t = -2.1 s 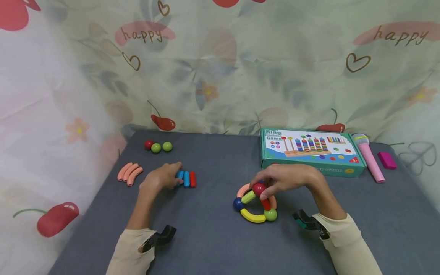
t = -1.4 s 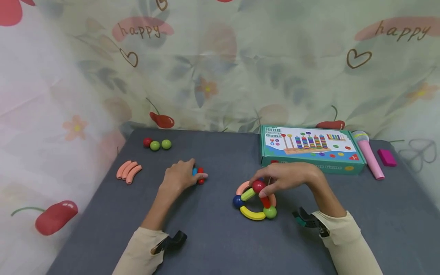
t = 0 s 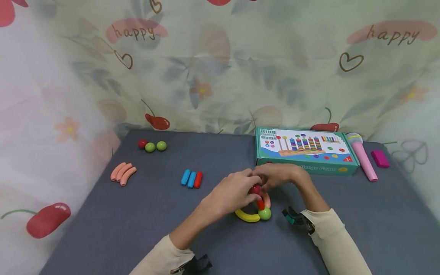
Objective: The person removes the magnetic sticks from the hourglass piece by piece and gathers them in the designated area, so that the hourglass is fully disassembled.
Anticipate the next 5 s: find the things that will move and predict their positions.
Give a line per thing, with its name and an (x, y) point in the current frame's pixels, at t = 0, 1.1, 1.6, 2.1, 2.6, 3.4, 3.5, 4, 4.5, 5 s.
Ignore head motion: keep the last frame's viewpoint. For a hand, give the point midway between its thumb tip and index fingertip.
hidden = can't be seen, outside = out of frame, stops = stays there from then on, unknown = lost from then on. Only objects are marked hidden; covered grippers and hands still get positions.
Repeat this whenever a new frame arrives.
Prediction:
red magnetic ball: (256, 190) (254, 190) (253, 190) (236, 178) (193, 174) (170, 144) (170, 145) (171, 147) stops
left hand: (259, 190) (253, 192) (251, 194) (242, 180) (199, 175) (175, 143) (175, 145) (175, 146) (185, 144) (241, 200)

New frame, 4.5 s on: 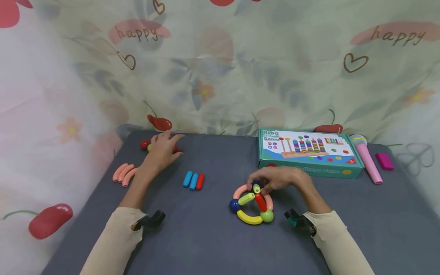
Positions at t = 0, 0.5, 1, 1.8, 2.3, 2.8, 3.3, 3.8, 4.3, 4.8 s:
short lime green stick: (246, 199) (246, 199) (247, 199) (234, 179) (182, 171) (184, 175) (185, 175) (184, 180) stops
left hand: (187, 146) (243, 202) (242, 204) (233, 185) (187, 169) (188, 174) (192, 170) (254, 187) stops

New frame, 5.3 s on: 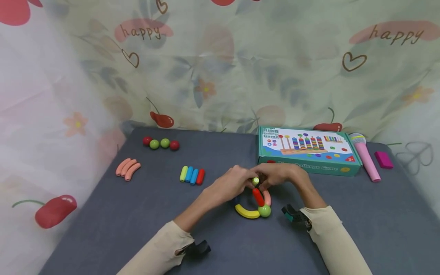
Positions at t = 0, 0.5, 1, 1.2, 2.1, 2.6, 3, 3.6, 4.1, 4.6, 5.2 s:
short lime green stick: (256, 181) (247, 172) (182, 162) (176, 169) (181, 175) stops
short red stick: (258, 197) (258, 197) (258, 197) (258, 197) (258, 197) (258, 197) (259, 198) (260, 202) (243, 188) (226, 174) (176, 174)
left hand: (254, 184) (246, 178) (188, 161) (182, 166) (189, 162) (254, 194) (263, 201) (264, 202) (259, 201) (233, 173) (181, 165)

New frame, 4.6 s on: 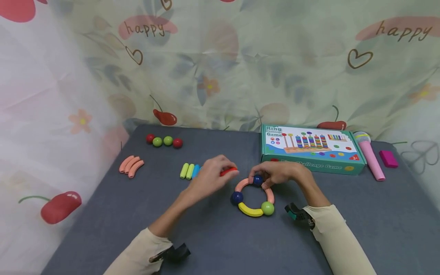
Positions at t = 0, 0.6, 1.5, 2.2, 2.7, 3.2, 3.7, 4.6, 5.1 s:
short red stick: (229, 172) (179, 172) stops
dark blue magnetic ball: (236, 198) (236, 198) (236, 198) (240, 193) (240, 194) (218, 172) (188, 142) stops
left hand: (236, 170) (184, 163) (235, 187) (244, 192) (243, 192) (223, 171) (193, 143) (193, 144) (241, 176)
right hand: (255, 183) (254, 183) (239, 195) (241, 198) (243, 198) (243, 200) (243, 200) (243, 201) (255, 178)

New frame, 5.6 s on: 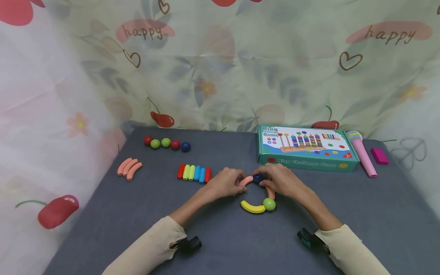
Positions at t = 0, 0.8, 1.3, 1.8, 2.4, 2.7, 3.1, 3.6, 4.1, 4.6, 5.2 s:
curved pink stick: (245, 181) (203, 162) hidden hidden (136, 175) (137, 175) (136, 171) stops
curved yellow stick: (252, 209) (252, 209) (252, 209) (252, 209) (252, 209) (252, 209) (250, 206) (252, 206) (252, 206) (236, 197) (146, 168)
left hand: (245, 183) (203, 164) (141, 174) (136, 167) (136, 169) (138, 166) (220, 186) (242, 202) (244, 203) (229, 197) (146, 168)
right hand: (255, 178) (255, 177) (255, 177) (255, 177) (255, 177) (256, 177) (255, 176) (259, 189) (261, 204) stops

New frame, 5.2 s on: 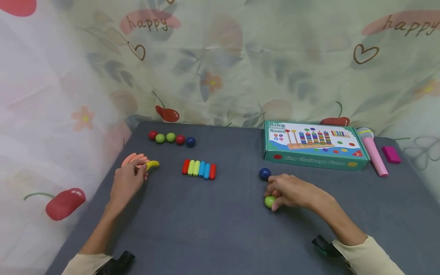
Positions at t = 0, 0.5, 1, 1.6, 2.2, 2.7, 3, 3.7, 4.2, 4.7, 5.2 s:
curved yellow stick: (151, 164) (145, 171) stops
dark blue magnetic ball: (265, 174) (265, 174) (265, 174) (262, 176) (259, 181) (258, 181) (253, 176) (203, 138) (199, 142) stops
curved pink stick: hidden hidden hidden (273, 189) (272, 188) (271, 187) (270, 187) (269, 187) (269, 186) (270, 186) (261, 190)
green magnetic ball: (270, 202) (269, 201) (269, 201) (270, 203) (279, 204) (279, 205) (278, 205) (278, 204) (278, 204) (278, 204) (277, 199)
left hand: (151, 163) (144, 171) (144, 172) (191, 156) (261, 181) (261, 182) (256, 175) (208, 140) (203, 144) (204, 143) (254, 188)
right hand: (266, 201) (265, 201) (265, 201) (265, 199) (265, 183) stops

